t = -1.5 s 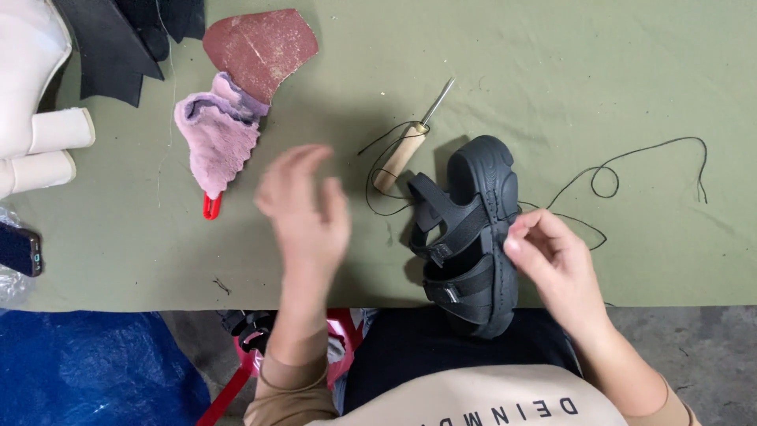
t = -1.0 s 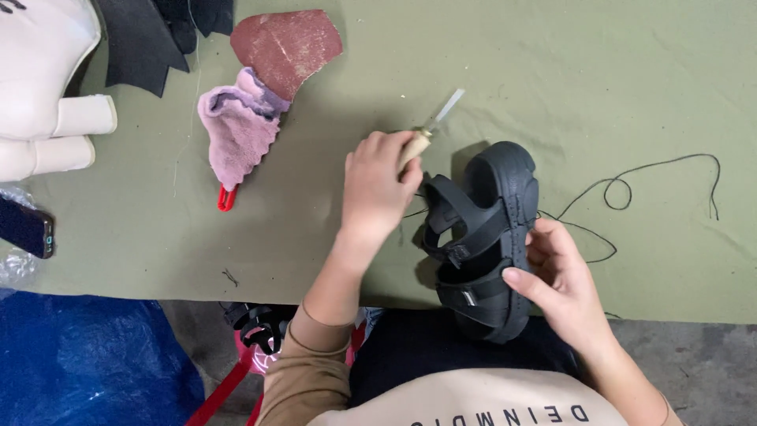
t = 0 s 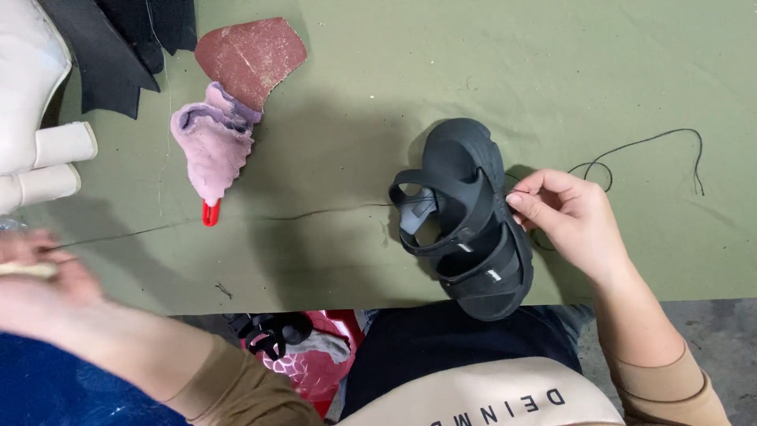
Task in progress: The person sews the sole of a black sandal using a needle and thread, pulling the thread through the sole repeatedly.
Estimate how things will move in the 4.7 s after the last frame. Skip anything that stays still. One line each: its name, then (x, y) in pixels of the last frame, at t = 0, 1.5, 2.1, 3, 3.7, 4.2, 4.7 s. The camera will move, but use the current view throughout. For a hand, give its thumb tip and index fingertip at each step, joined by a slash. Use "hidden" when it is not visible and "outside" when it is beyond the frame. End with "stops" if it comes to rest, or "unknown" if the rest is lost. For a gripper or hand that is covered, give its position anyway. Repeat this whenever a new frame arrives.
black sandal: (467, 219) (467, 219) (473, 190) (462, 193) stops
wooden-handled sewing awl: (26, 271) (454, 85) (358, 197) (422, 220) (435, 222) (435, 214) (440, 211)
black thread: (390, 206) hidden (600, 183) stops
left hand: (35, 240)/(53, 243) (463, 97)/(445, 81) (356, 223)/(346, 198) (408, 244)/(402, 210) (429, 245)/(420, 207) (429, 236)/(423, 199) (433, 235)/(428, 196)

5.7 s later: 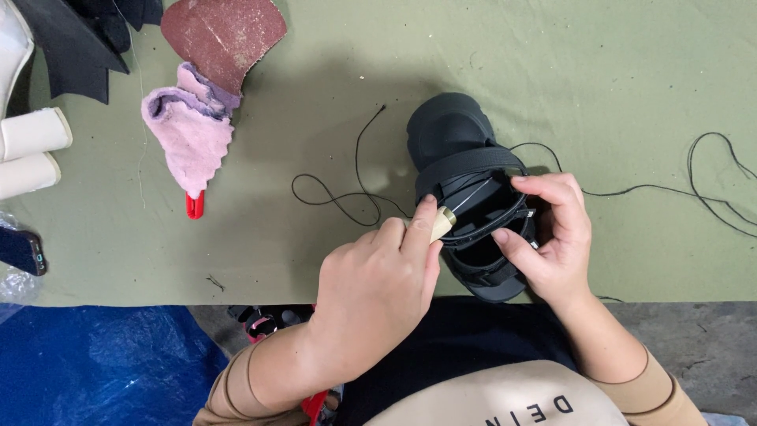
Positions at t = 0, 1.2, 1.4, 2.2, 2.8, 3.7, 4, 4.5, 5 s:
black sandal: (470, 195) (468, 195) (469, 194) (431, 203) (402, 206) (397, 202) (396, 200) (398, 204) (460, 200)
wooden-handled sewing awl: (441, 221) (437, 218) (440, 218) (395, 248) (376, 265) (380, 266) (380, 265) (384, 248) (405, 225)
left hand: (433, 241)/(427, 202) (426, 240)/(424, 197) (428, 239)/(427, 195) (393, 267)/(370, 268) (382, 283)/(358, 276) (386, 279)/(360, 248) (385, 278)/(362, 239) (390, 256)/(376, 250) (408, 225)/(390, 230)
right hand: (496, 228)/(518, 186) (494, 226)/(516, 185) (501, 228)/(525, 178) (456, 277)/(467, 228) (438, 250)/(437, 232) (449, 247)/(435, 236) (449, 246)/(432, 236) (438, 269)/(434, 243) (504, 237)/(497, 195)

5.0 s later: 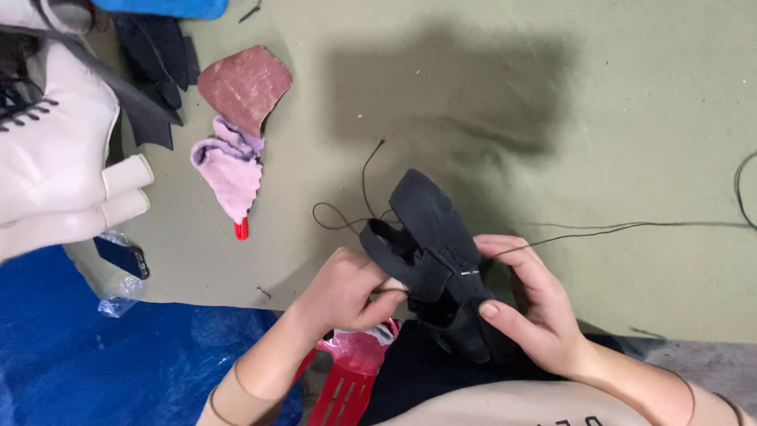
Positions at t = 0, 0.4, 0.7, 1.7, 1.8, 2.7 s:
black sandal: (440, 263) (427, 254) (422, 241) (409, 140) stops
wooden-handled sewing awl: (396, 285) (389, 270) (401, 262) (392, 176) stops
left hand: (398, 287)/(383, 291) (391, 284)/(382, 267) (400, 277)/(391, 274) (399, 195)/(389, 189) (397, 195)/(389, 189) (403, 196)/(392, 192)
right hand: (488, 301)/(479, 253) (437, 307)/(463, 222) (440, 284)/(465, 211) (443, 149)/(465, 112) stops

